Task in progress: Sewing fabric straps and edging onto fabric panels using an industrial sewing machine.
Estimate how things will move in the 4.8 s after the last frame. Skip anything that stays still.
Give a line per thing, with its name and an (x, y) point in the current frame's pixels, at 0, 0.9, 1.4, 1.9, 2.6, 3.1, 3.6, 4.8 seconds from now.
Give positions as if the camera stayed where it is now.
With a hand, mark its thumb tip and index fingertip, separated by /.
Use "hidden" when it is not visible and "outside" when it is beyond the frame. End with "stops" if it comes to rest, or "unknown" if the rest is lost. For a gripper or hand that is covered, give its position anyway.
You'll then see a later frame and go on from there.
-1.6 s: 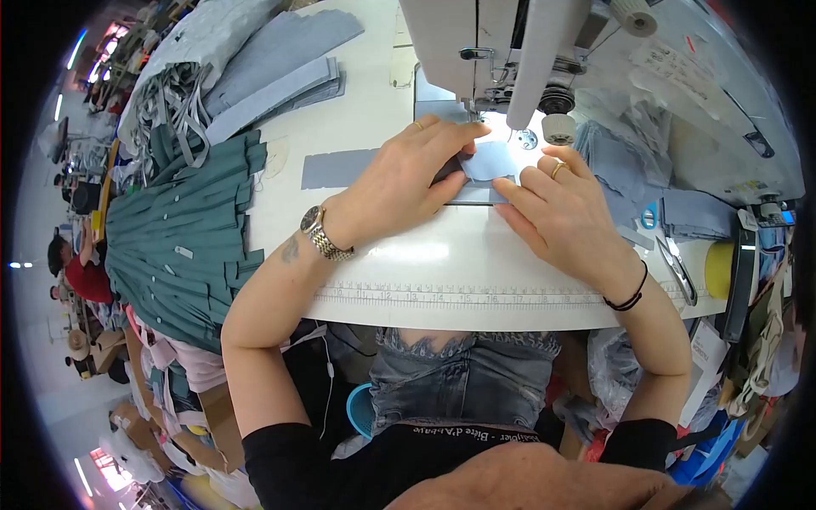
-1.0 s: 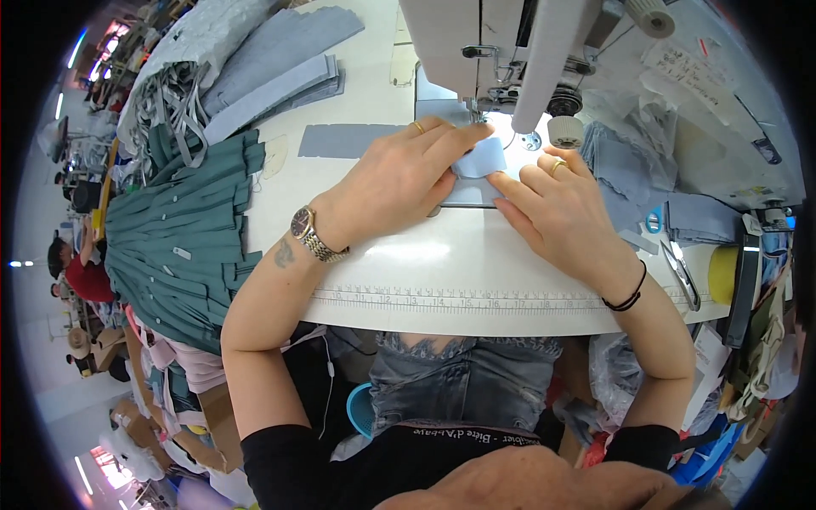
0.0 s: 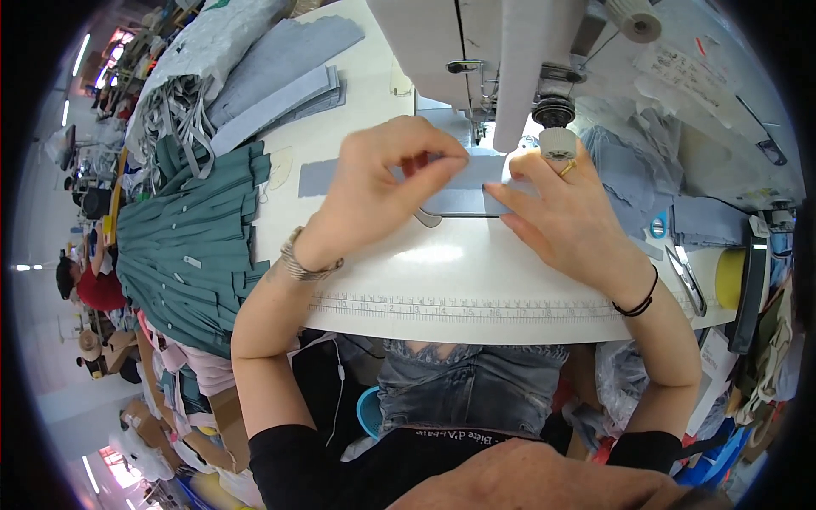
gray-blue fabric strip: (427, 172) (368, 171) (401, 159) stops
long green fabric strap: hidden hidden hidden (216, 252) (281, 263) (275, 189) (290, 189) (281, 187)
left hand: (452, 172)/(458, 162) (474, 156)/(458, 151) (460, 219)/(457, 194) (252, 185)/(250, 180) (422, 305)/(434, 287) (467, 163)/(464, 151) (476, 161)/(453, 157) (480, 153)/(456, 147)
right hand: (511, 219)/(500, 187) (523, 196)/(513, 178) (537, 193)/(512, 170) (529, 184)/(508, 165) (526, 192)/(508, 170) (522, 203)/(508, 187) (521, 206)/(509, 189) (525, 199)/(507, 170)

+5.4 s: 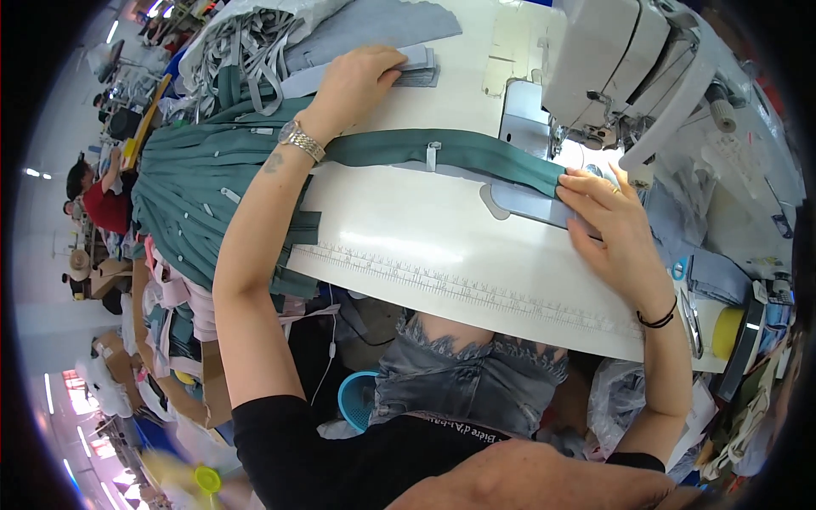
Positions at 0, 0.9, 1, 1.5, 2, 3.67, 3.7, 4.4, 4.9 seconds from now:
gray-blue fabric strip: (453, 172) (453, 172) (453, 172) (453, 172) (453, 172) (453, 172) (453, 172) (456, 136) (458, 113)
long green fabric strap: (344, 150) (351, 152) (350, 153) (353, 152) (349, 151) (330, 133) (330, 133) (447, 279) (300, 85)
light blue fabric strip: (357, 66) (453, 145) (453, 145) (460, 145) (452, 144) (487, 97) stops
left hand: (393, 73)/(397, 61) (523, 193)/(539, 179) (525, 191)/(543, 179) (523, 198)/(546, 183) (519, 191)/(543, 180) (512, 179)/(530, 166) (512, 193)/(530, 181) (496, 182)/(502, 181) outside/(321, 8)
right hand: (577, 222)/(566, 191) (570, 225)/(564, 197) (572, 227)/(566, 199) (571, 225)/(567, 201) (571, 214)/(564, 194) (551, 244)/(541, 229) (551, 245)/(542, 230) (396, 358)/(384, 337) (414, 153)/(405, 128)

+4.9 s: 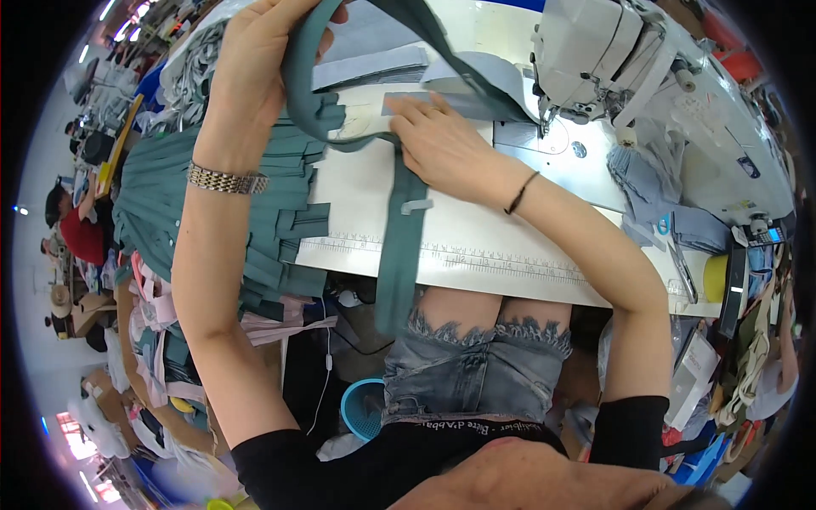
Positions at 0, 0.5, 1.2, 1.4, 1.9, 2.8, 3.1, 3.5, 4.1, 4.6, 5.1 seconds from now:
gray-blue fabric strip: (446, 107) (528, 197) (532, 147) (520, 141) (527, 127) hidden hidden (522, 119) (514, 119) stops
long green fabric strap: (298, 83) (335, 180) (379, 121) (362, 112) (326, 155) (321, 145) (323, 145) (323, 148) (310, 164) (311, 170) (317, 161)
left hand: outside/(336, 3) (504, 191)/(515, 174) (371, 122)/(371, 121) (352, 116)/(362, 93) (507, 143)/(496, 136) (503, 164)/(527, 147) (503, 163)/(529, 146) (518, 185)/(523, 155) (525, 186)/(546, 153) (275, 65)/(264, 70) (303, 41)/(296, 40)
right hand: (408, 146)/(399, 123) (550, 289)/(546, 272) (529, 210)/(525, 176) (518, 207)/(515, 172) (532, 226)/(523, 166) (548, 198)/(541, 174) (545, 196)/(539, 172) (552, 195)/(546, 177) (565, 188)/(551, 166) (565, 185)/(552, 161) (563, 180)/(552, 161)

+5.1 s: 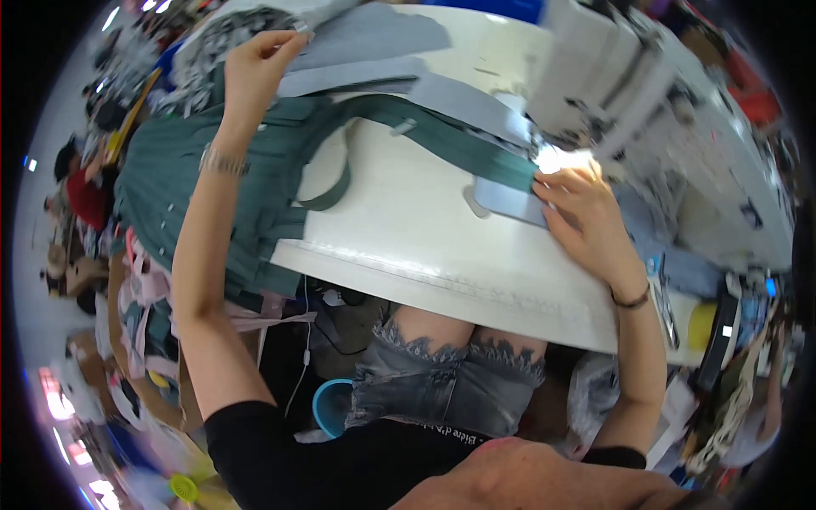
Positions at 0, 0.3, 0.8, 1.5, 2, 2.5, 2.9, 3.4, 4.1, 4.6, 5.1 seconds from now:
long green fabric strap: (301, 166) (294, 159) (313, 153) (307, 154) (305, 155) (300, 157) (302, 154) (306, 153) (307, 150) (306, 141) (301, 163)
light blue fabric strip: (472, 105) (472, 105) (472, 105) (472, 105) (472, 105) (472, 105) (472, 105) (472, 105) (472, 105) (472, 105) (504, 174)
thin gray satin ribbon: (303, 31) (375, 104) (522, 303) (514, 194) (512, 193) (517, 195) (519, 195) (520, 183) (525, 176) (440, 161) (520, 171)
left hand: (302, 42)/(297, 40) (476, 329)/(492, 317) (503, 228)/(519, 221) (489, 193)/(500, 179) (488, 189)/(499, 183) (504, 193)/(504, 186) (505, 192)/(505, 187) (496, 179)/(511, 170) (490, 179)/(516, 166) (454, 88)/(463, 67) (472, 218)/(500, 202)

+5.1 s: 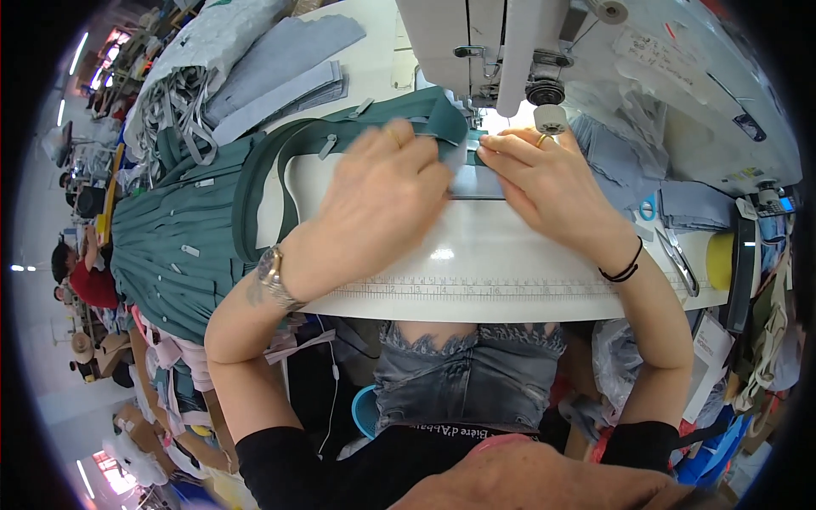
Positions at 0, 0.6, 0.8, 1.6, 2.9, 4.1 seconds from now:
long green fabric strap: (246, 210) (248, 204) (249, 203) (247, 205) (239, 234) (231, 223)
light blue fabric strip: (454, 153) (476, 145) (478, 144) (459, 116) (509, 330) hidden
thin gray satin ribbon: (473, 144) hidden hidden hidden (426, 269) (451, 294)
left hand: (427, 211)/(453, 186) (447, 161)/(470, 137) (444, 165)/(476, 139) (447, 154)/(464, 131) (462, 340)/(485, 324) (462, 151)/(481, 153)
right hand: (505, 176)/(489, 154) (510, 181)/(497, 162) (514, 183)/(500, 163) (518, 185)/(499, 156) (480, 223)/(442, 213) (544, 203)/(534, 182)

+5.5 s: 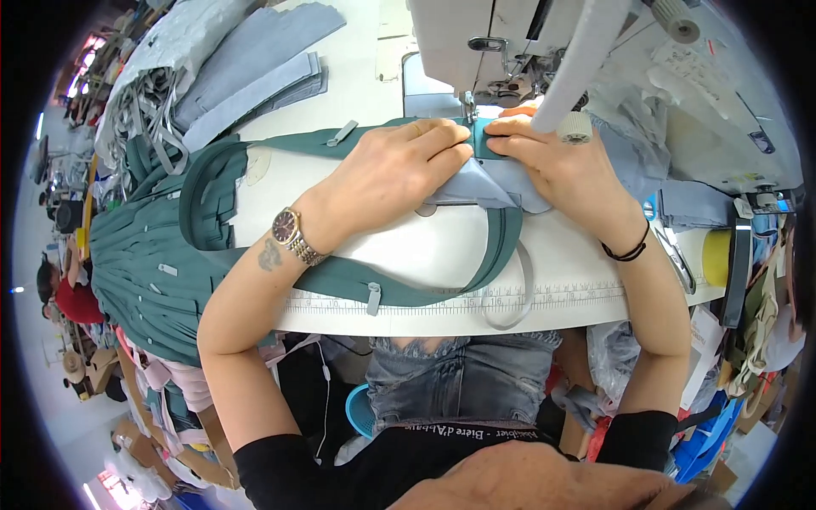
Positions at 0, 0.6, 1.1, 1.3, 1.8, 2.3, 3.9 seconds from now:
gray-blue fabric strip: (478, 186) (468, 178) (452, 155) (465, 184) (436, 125) hidden hidden
long green fabric strap: (194, 210) (195, 209) (194, 215) (196, 215) (189, 242) (182, 240) (177, 231)
light blue fabric strip: (535, 198) (533, 181) (516, 195) (517, 182) hidden hidden hidden
thin gray satin ribbon: (520, 300) (523, 289) (540, 254) (537, 269) (449, 277) (359, 180) hidden
left hand: (436, 170)/(467, 148) (437, 155)/(465, 136) (434, 128)/(448, 110) (470, 188)/(488, 143) (460, 208)/(493, 115) (447, 214)/(475, 184) (425, 125)/(446, 105)
right hand: (518, 155)/(500, 144) (523, 142)/(495, 131) (534, 160)/(496, 144) (508, 193)/(477, 171) (479, 182)/(477, 159) (481, 173)/(479, 158) (505, 143)/(494, 129)

